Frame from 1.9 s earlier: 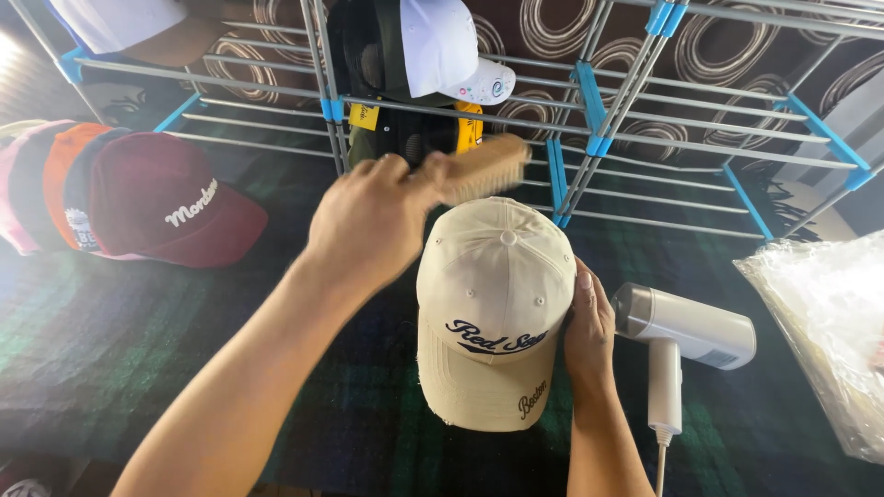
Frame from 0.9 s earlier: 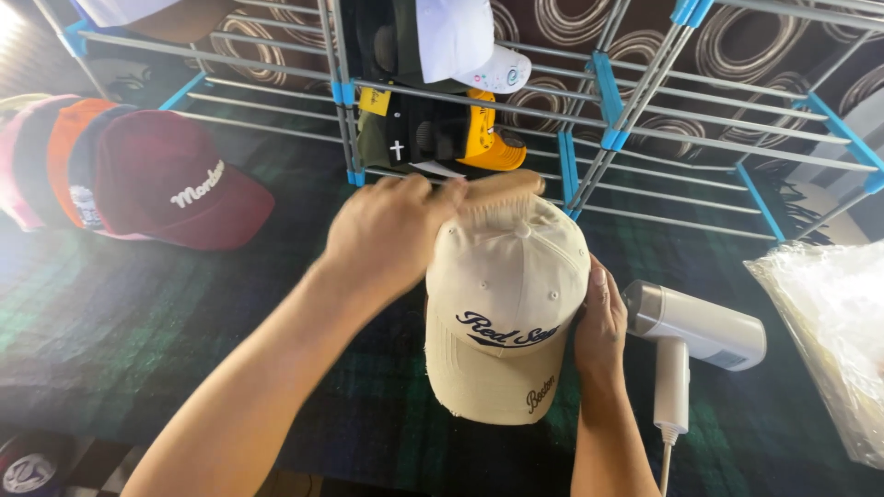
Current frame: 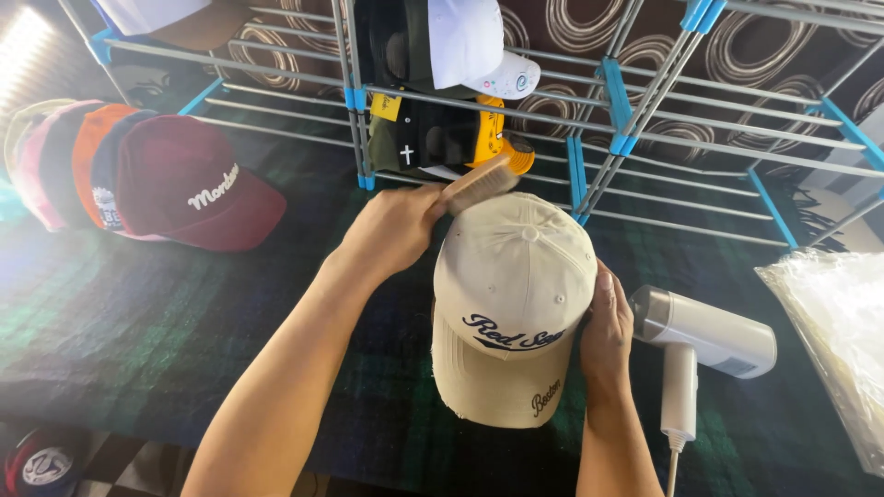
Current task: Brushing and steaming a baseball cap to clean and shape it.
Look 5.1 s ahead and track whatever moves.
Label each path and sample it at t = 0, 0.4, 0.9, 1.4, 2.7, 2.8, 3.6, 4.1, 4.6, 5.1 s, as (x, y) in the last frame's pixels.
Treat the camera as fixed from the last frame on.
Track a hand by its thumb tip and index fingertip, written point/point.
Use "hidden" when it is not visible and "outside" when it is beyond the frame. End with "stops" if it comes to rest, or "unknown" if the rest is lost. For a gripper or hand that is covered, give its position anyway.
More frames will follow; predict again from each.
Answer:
wooden bristle brush: (478, 184) (439, 209) (420, 239) (429, 223) (397, 233) (451, 194) (412, 312) (407, 283) (449, 236) (498, 221)
left hand: (440, 207)/(439, 209) (409, 238)/(411, 229) (383, 251)/(390, 257) (399, 216)/(396, 226) (364, 260)/(366, 234) (412, 242)/(415, 204) (410, 353)/(393, 330) (411, 339)/(391, 303) (434, 303)/(417, 261) (444, 254)/(469, 225)

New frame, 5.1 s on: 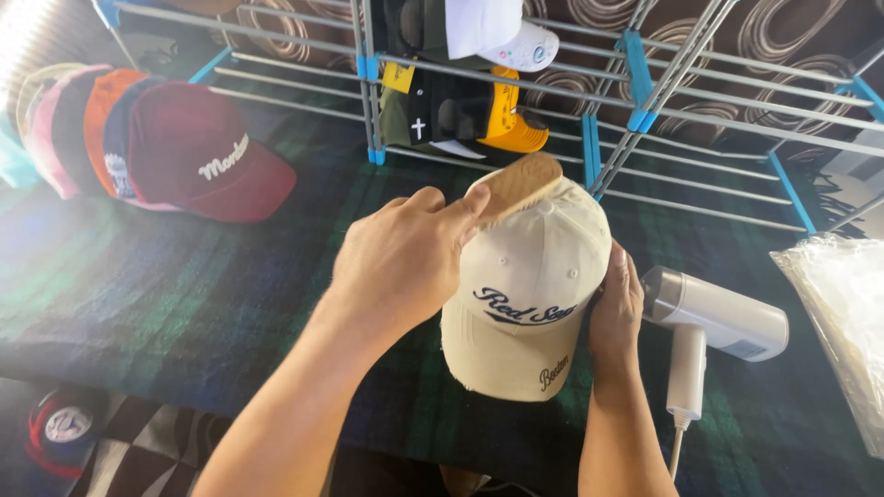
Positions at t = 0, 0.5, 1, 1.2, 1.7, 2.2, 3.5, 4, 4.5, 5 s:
wooden bristle brush: (514, 191) (474, 179) (484, 236) (481, 333) (459, 306) (515, 209) (666, 263) (574, 357) (631, 356) (615, 343)
left hand: (458, 222)/(484, 194) (447, 193)/(455, 203) (433, 290)/(448, 255) (417, 354)/(437, 325) (409, 317)/(420, 288) (458, 232)/(479, 200) (464, 412)/(431, 376) (473, 371)/(459, 339) stops
right hand: (625, 249)/(603, 230) (626, 250)/(608, 231) (621, 248)/(598, 233) (622, 248)/(604, 239) (607, 275)/(600, 262) (597, 308)/(595, 283) (674, 325)/(668, 305) (618, 387)/(614, 375) (679, 402)/(662, 387) (643, 392)/(654, 364)

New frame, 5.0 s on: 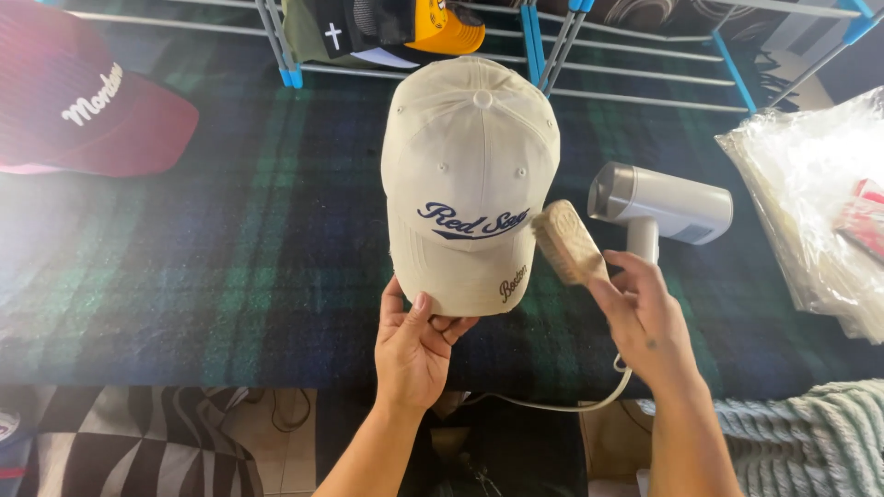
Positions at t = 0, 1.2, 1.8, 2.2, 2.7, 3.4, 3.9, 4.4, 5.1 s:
wooden bristle brush: (569, 244) (437, 276) (415, 342) (477, 344) (504, 303) (527, 249) (498, 208) (583, 165) (599, 224)
left hand: (423, 299)/(411, 269) (332, 308)/(407, 272) (331, 308)/(405, 276) (343, 299)/(408, 272) (414, 291)/(424, 279) (416, 293)/(425, 280) (416, 292)/(424, 280) (416, 292)/(424, 283) (420, 291)/(424, 276)
right hand: (599, 287)/(608, 259) (514, 315)/(487, 284) (485, 366)/(453, 330) (547, 371)/(521, 339) (537, 336)/(551, 279) (547, 273)/(579, 270) (538, 248)/(540, 233) (591, 220)/(575, 228) (624, 257)/(640, 265)

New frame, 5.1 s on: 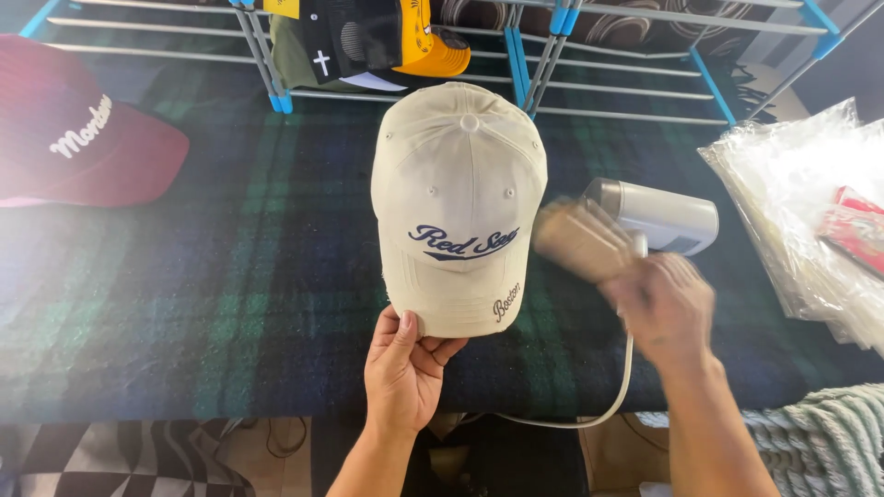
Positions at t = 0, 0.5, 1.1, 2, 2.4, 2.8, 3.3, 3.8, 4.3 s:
wooden bristle brush: (586, 243) (529, 153) (397, 272) (488, 311) (467, 291) (417, 340) (541, 288) (503, 268) (527, 169)
left hand: (410, 317)/(414, 301) (406, 317)/(413, 303) (355, 320)/(413, 291) (329, 329)/(400, 301) (397, 317)/(403, 297) stops
right hand: (612, 275)/(627, 282) (578, 220)/(587, 177) (470, 307)/(438, 274) (537, 358)/(531, 332) (512, 336)/(513, 297) (488, 371)/(489, 333) (571, 352)/(572, 343) (521, 333)/(533, 306) (563, 237)/(566, 208)

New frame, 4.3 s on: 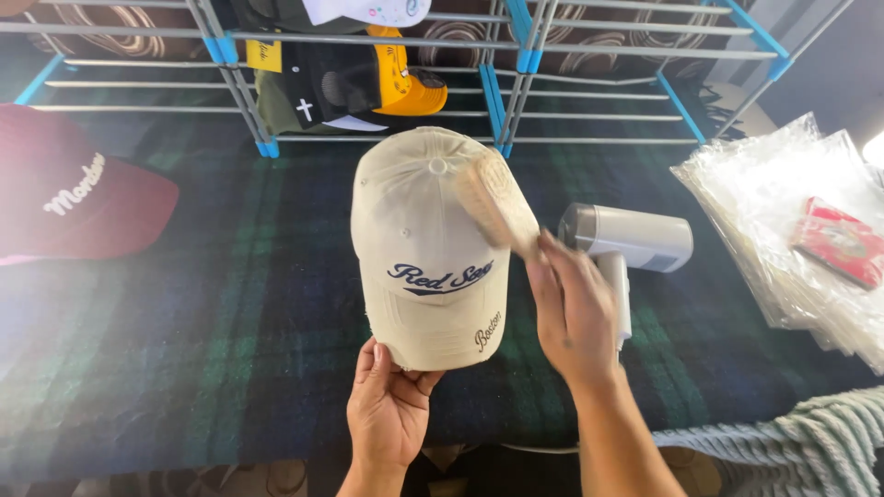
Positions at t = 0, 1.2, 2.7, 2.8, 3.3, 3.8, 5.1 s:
wooden bristle brush: (497, 204) (460, 116) hidden hidden (535, 171) (487, 145) (395, 101)
left hand: (379, 348)/(386, 332) (382, 347)/(388, 330) (377, 345)/(388, 327) (378, 346)/(389, 327) (377, 346)/(388, 331) (370, 327)/(377, 316) (360, 149)/(357, 98)
right hand: (536, 267)/(537, 239) (512, 124)/(499, 121) (517, 205)/(503, 213) (529, 200)/(511, 195) (569, 221)/(569, 195) (550, 194)/(540, 160) (520, 197)/(519, 180)

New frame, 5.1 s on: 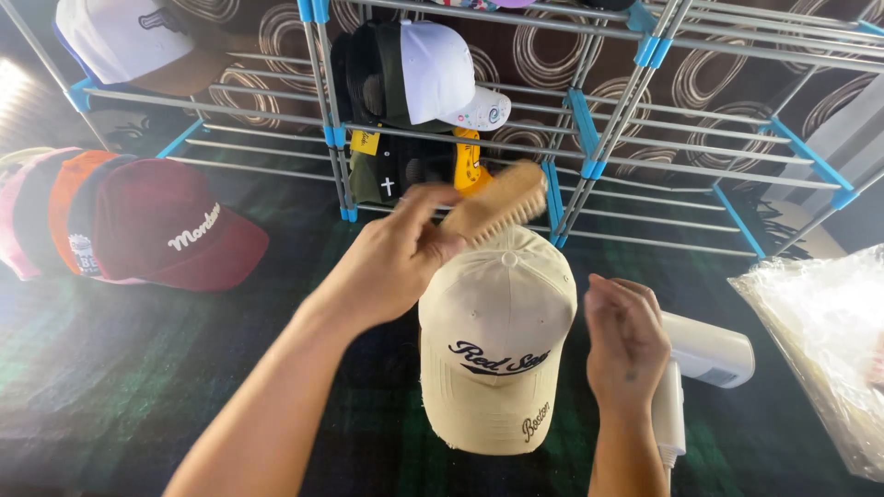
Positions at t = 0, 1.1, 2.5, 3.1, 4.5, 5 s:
wooden bristle brush: (495, 206) hidden (404, 263) (394, 264) (408, 292) (442, 254)
left hand: (459, 241)/(461, 198) (452, 233)/(435, 250) (373, 272)/(378, 273) (370, 297)/(366, 270) (411, 357)/(390, 315) (410, 307)/(411, 265)
right hand: (592, 299)/(592, 283) (585, 290)/(570, 295) (585, 294)/(568, 301) stops

